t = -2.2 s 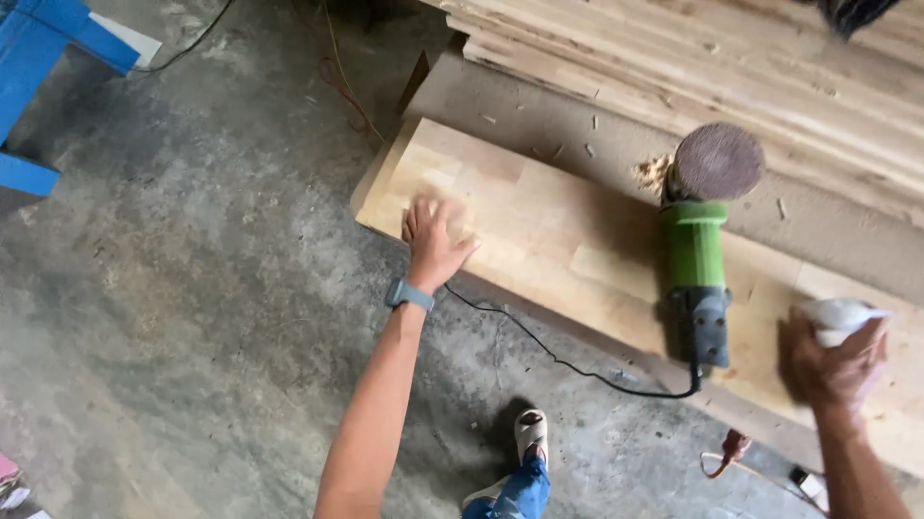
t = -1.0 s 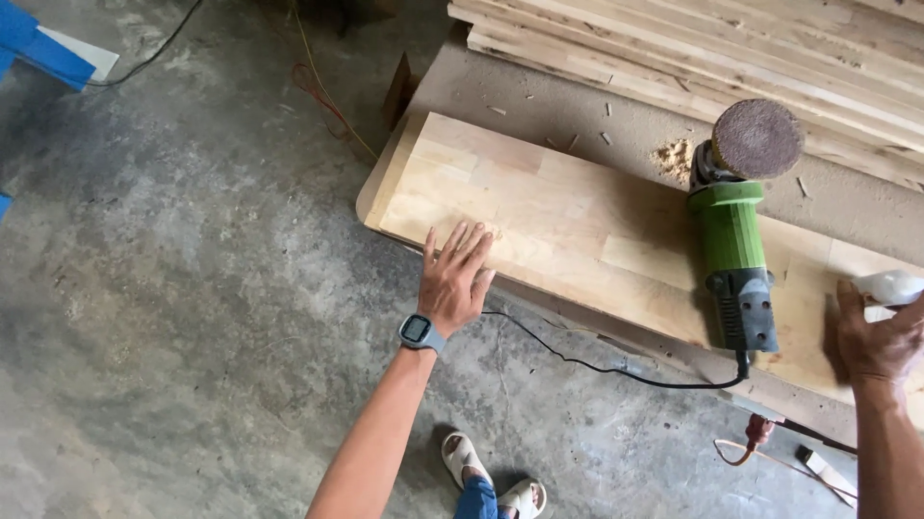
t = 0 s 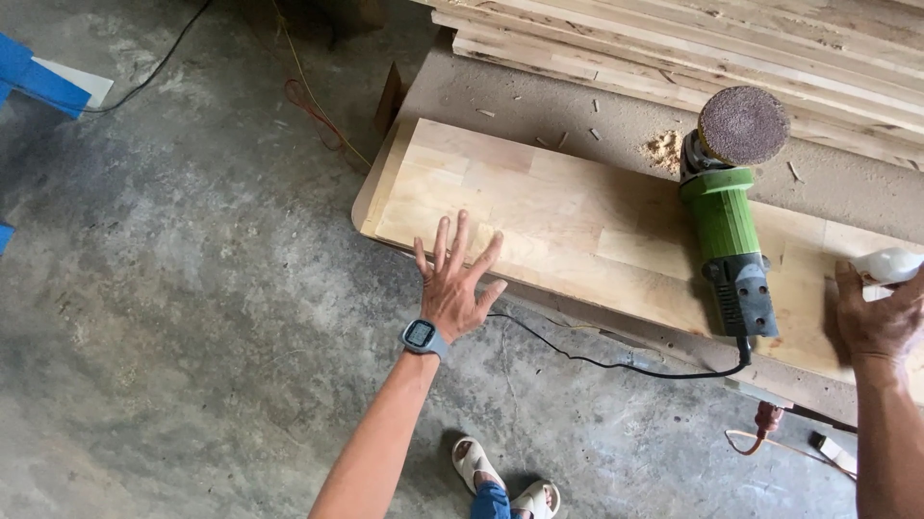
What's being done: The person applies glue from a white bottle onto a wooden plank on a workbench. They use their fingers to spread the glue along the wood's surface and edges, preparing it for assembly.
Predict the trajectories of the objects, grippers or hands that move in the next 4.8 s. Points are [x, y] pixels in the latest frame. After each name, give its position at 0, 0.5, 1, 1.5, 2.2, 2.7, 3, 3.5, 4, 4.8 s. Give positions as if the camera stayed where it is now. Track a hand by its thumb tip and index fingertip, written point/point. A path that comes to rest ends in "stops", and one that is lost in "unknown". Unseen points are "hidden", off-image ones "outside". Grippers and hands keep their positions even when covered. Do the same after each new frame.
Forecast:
white plastic glue bottle: [889, 265] [888, 266] [888, 266] [888, 265] [726, 317] [611, 269] [588, 257] [566, 249] [562, 245] [568, 241]
left hand: [505, 289]/[501, 235] [479, 276]/[464, 229] [500, 272]/[474, 224] [502, 255]/[472, 210] [495, 263]/[486, 209] [493, 275]/[487, 214] [478, 273]/[437, 193] [467, 270]/[438, 192] stops
right hand: [842, 263]/[907, 254] [840, 261]/[911, 257] [841, 261]/[905, 265] [840, 261]/[913, 258] [699, 328]/[763, 311] [622, 267]/[622, 267] [583, 243]/[589, 248] [556, 232]/[566, 246] [550, 230]/[562, 244] [553, 226]/[568, 239]

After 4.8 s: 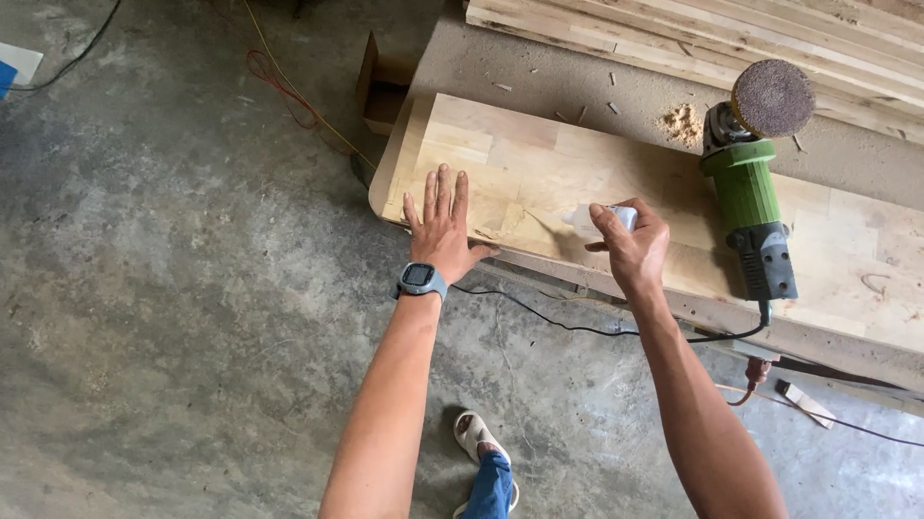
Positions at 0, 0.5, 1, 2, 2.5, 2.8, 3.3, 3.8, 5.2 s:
white plastic glue bottle: [605, 219] [603, 218] [602, 221] [596, 230] [593, 234] [590, 236] [589, 236] [596, 234] [684, 207]
right hand: [592, 206]/[603, 217] [592, 204]/[604, 216] [591, 207]/[602, 218] [583, 216]/[595, 226] [581, 222]/[594, 230] [578, 223]/[589, 231] [576, 223]/[587, 231] [584, 220]/[592, 227] [668, 216]/[684, 203]

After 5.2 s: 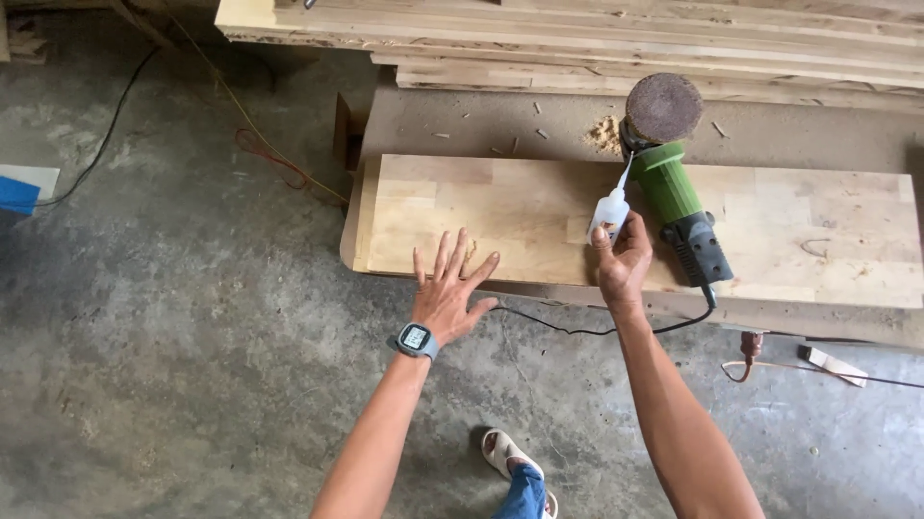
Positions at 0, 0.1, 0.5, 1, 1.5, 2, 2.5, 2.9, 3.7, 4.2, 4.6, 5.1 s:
white plastic glue bottle: [609, 216] [609, 216] [676, 239] [840, 227] [843, 222] [845, 236] [624, 216] stops
left hand: [495, 292]/[491, 248] [489, 290]/[484, 245] [476, 266]/[469, 235] [573, 162]/[578, 149] [577, 150]/[586, 146] [442, 275]/[438, 278] [451, 281]/[398, 217] [453, 269]/[395, 215] [448, 270]/[407, 232] [439, 266]/[404, 234] stops
right hand: [596, 227]/[610, 213] [596, 227]/[609, 213] [648, 251]/[684, 236] [804, 228]/[851, 219] [811, 226]/[855, 216] [806, 241]/[876, 219] [604, 218]/[635, 209] stops

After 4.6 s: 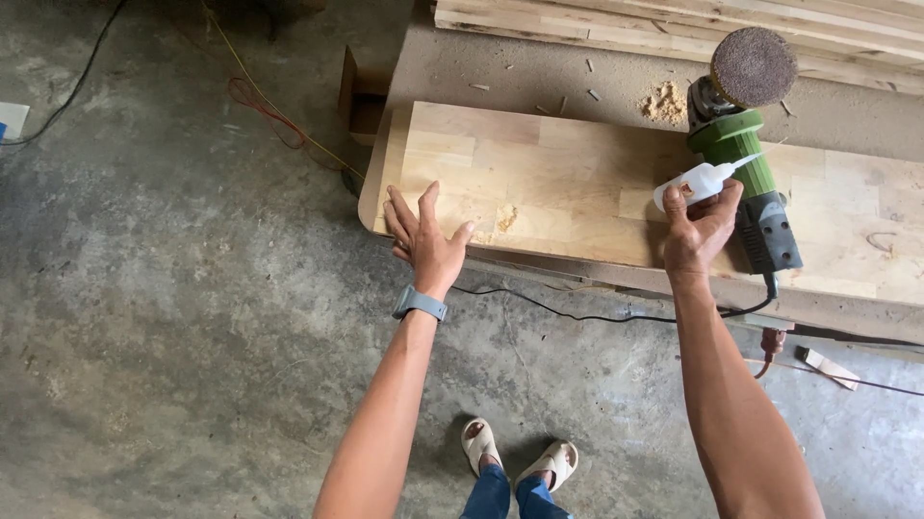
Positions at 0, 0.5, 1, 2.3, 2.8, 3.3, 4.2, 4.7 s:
white plastic glue bottle: [693, 185] [695, 184] [695, 184] [578, 273] [545, 255] [533, 250] [530, 249] [544, 251]
left hand: [468, 227]/[437, 186] [471, 228]/[438, 186] [504, 253]/[504, 217] [425, 245]/[431, 201] stops
right hand: [672, 185]/[704, 184] [670, 184]/[704, 183] [669, 184]/[704, 183] [558, 277]/[581, 258] [518, 257]/[544, 243] [510, 255]/[537, 237] [507, 253]/[533, 235] [522, 256]/[548, 238]

